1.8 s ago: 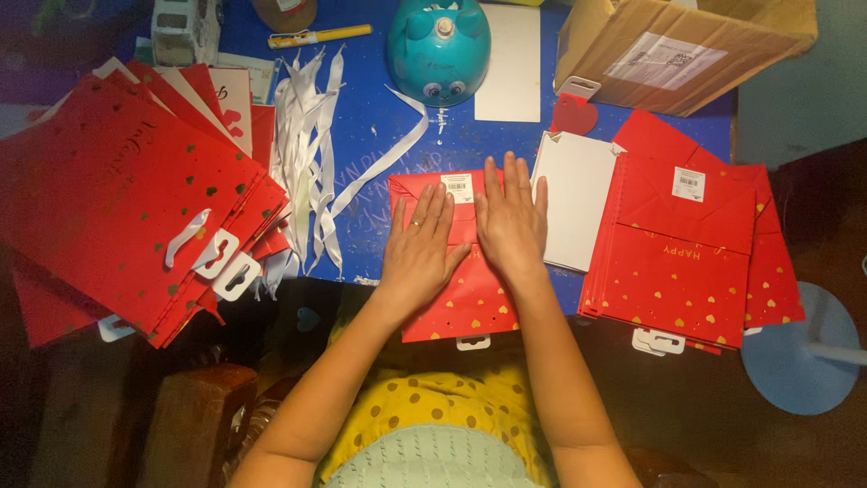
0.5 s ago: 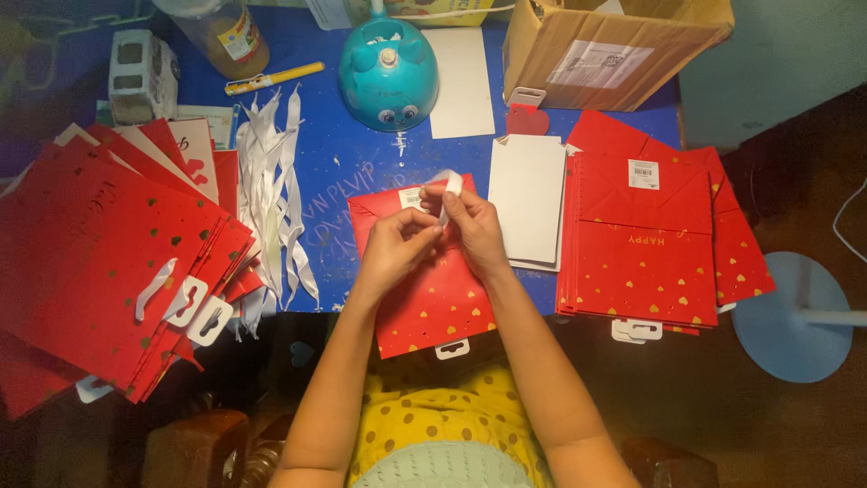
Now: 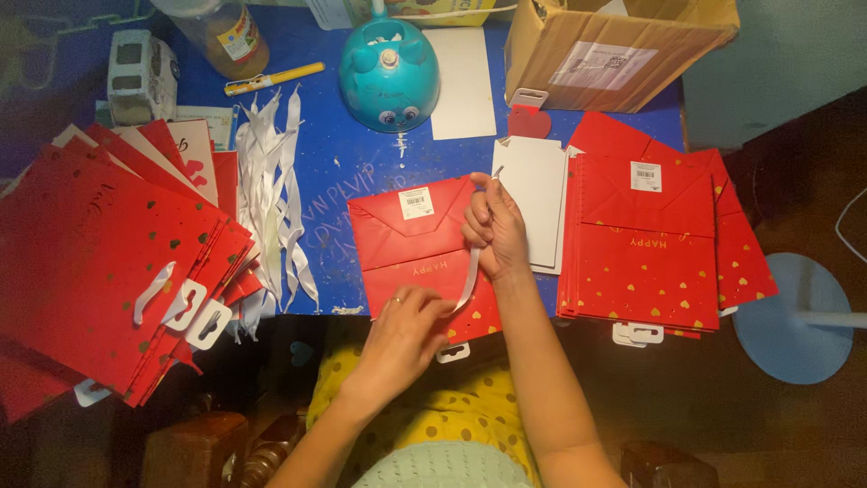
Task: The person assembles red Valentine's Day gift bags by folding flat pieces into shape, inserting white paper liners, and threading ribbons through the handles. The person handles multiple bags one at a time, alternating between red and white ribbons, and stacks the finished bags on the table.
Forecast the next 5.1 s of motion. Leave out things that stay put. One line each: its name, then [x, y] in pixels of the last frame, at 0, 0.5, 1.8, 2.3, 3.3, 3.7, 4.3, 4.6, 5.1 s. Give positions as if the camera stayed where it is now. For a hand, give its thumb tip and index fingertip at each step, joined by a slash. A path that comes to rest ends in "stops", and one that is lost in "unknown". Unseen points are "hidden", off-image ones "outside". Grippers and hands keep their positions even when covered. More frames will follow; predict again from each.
red gift bag with gold hearts: [421, 266] [399, 231] [395, 209] stops
white satin ribbon: [475, 255] [477, 305] [484, 317] [485, 321] [432, 246] [434, 247] [423, 266] [424, 274] [433, 274]
left hand: [441, 339]/[447, 306] [430, 319]/[416, 285] [424, 242]/[427, 246] [429, 253]/[433, 249] [367, 211]/[372, 214] [364, 209]/[370, 209] [370, 207]/[377, 211] [398, 209]/[412, 216] [434, 222]/[440, 198]
right hand: [499, 180]/[474, 178] [505, 246]/[492, 242] [444, 252]/[448, 254] [441, 252]/[446, 251] [448, 245]/[455, 236] [451, 248]/[449, 224] [462, 272]/[439, 270] [462, 274]/[442, 276] [468, 238]/[489, 196]

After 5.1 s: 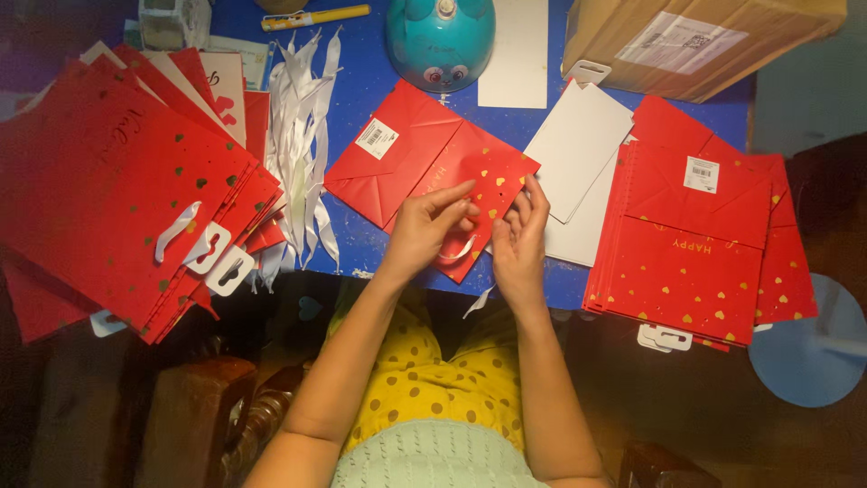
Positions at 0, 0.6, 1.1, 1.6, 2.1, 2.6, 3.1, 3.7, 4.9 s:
white satin ribbon: [458, 253] [466, 240] [483, 271] [464, 238] [461, 209] [470, 211] [483, 213] [475, 217] [481, 212]
left hand: [466, 199]/[475, 174] [482, 193]/[476, 190] [489, 192]/[480, 192] [485, 184]/[484, 169] [472, 179]/[482, 174] [476, 180]/[487, 173] [492, 240]/[483, 189] [457, 225]/[479, 185] [469, 248]/[487, 223]
right hand: [498, 220]/[528, 179] [501, 216]/[506, 187] [503, 205]/[494, 188] [501, 203]/[491, 198] [507, 204]/[498, 208] [537, 207]/[523, 204] [562, 212]/[551, 203] [494, 259]/[478, 235] [492, 262]/[493, 243]

